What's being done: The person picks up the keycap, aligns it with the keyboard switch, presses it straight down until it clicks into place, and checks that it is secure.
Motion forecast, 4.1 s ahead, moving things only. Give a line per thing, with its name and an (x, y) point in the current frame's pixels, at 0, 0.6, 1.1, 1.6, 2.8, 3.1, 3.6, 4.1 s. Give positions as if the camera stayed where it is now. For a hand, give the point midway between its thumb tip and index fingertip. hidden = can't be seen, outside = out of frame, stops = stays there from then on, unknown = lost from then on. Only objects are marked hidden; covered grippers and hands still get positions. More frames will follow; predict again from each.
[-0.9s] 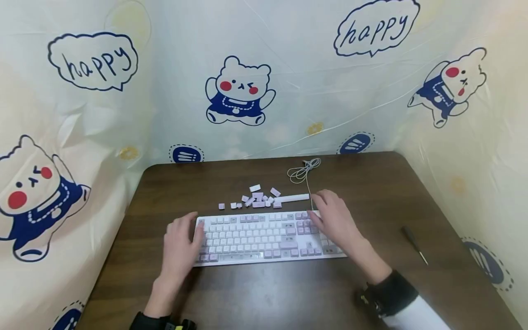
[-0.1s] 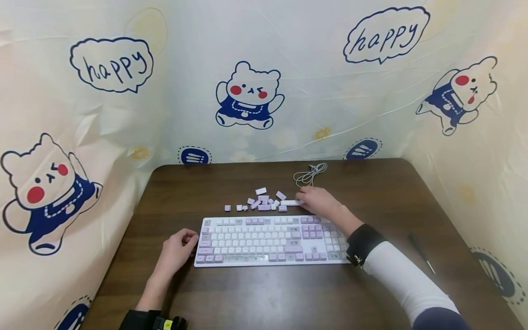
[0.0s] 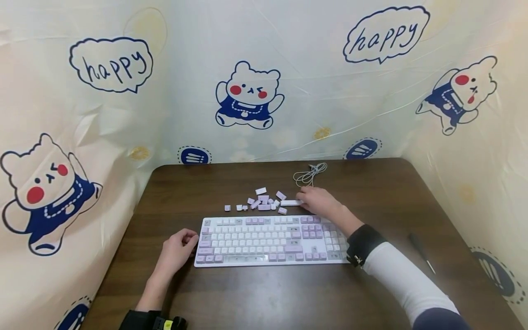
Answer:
long white spacebar keycap: (295, 203) (294, 200) (283, 208) (271, 218) (245, 236) (246, 237) (247, 246) (245, 254)
left hand: (189, 238) (190, 240) (191, 240) (189, 239) (230, 240) (225, 241) (224, 249) (222, 256)
right hand: (292, 204) (292, 203) (284, 211) (272, 219) (248, 236) (252, 236) (256, 246) (254, 254)

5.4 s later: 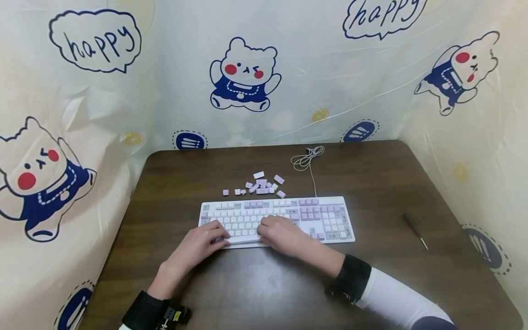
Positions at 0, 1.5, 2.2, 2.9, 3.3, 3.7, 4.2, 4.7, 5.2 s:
left hand: (222, 244) (222, 246) (221, 246) (221, 245) (205, 229) (205, 223) (210, 223) (190, 212) (191, 215)
right hand: (253, 239) (252, 240) (252, 239) (254, 241) (256, 239) (261, 237) (259, 239) (261, 237) (274, 228)

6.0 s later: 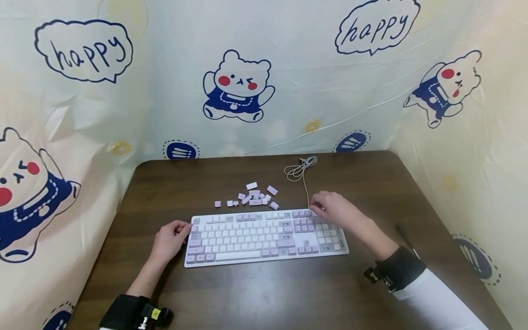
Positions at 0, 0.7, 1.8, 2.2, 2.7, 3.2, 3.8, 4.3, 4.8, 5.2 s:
oblong purple keycap: (272, 190) (272, 190) (272, 190) (271, 190) (271, 190) (273, 190) (275, 189) (274, 190) (289, 191) (310, 200)
right hand: (303, 211) (294, 200) (265, 187) (264, 187) (261, 187) (265, 192) (265, 189) (265, 190) (280, 191) (300, 199)

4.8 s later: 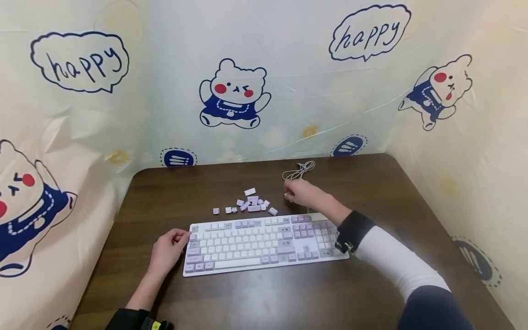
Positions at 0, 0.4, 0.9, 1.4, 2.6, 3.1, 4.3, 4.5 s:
oblong purple keycap: (287, 196) (308, 204) (331, 219) (344, 239) (344, 248) stops
right hand: (278, 196) (299, 204) (321, 221) (335, 240) stops

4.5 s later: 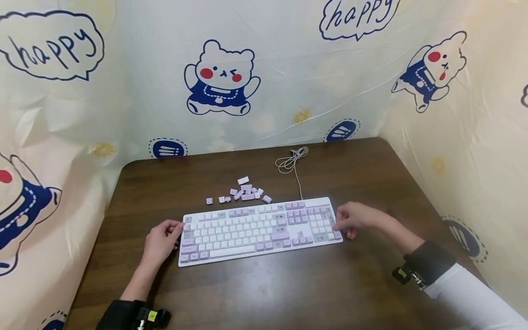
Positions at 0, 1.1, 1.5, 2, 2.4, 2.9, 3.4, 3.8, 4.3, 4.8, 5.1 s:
small white keycap: (260, 192) (260, 192) (260, 192) (260, 192) (258, 192) (262, 193) (266, 191) (289, 190) (315, 198) (322, 211) (324, 216)
right hand: (329, 229) (288, 202) (275, 197) (252, 191) (250, 193) (255, 194) (259, 193) (280, 191) (308, 201) (315, 213) (317, 219)

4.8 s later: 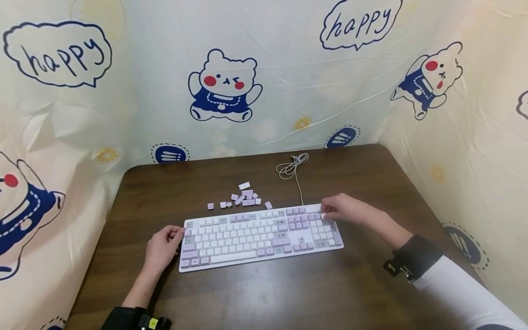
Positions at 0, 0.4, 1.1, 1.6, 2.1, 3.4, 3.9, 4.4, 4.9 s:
right hand: (316, 218) (317, 223) (317, 225) (318, 224) (318, 223) (317, 214) (315, 213) (315, 212) (309, 208)

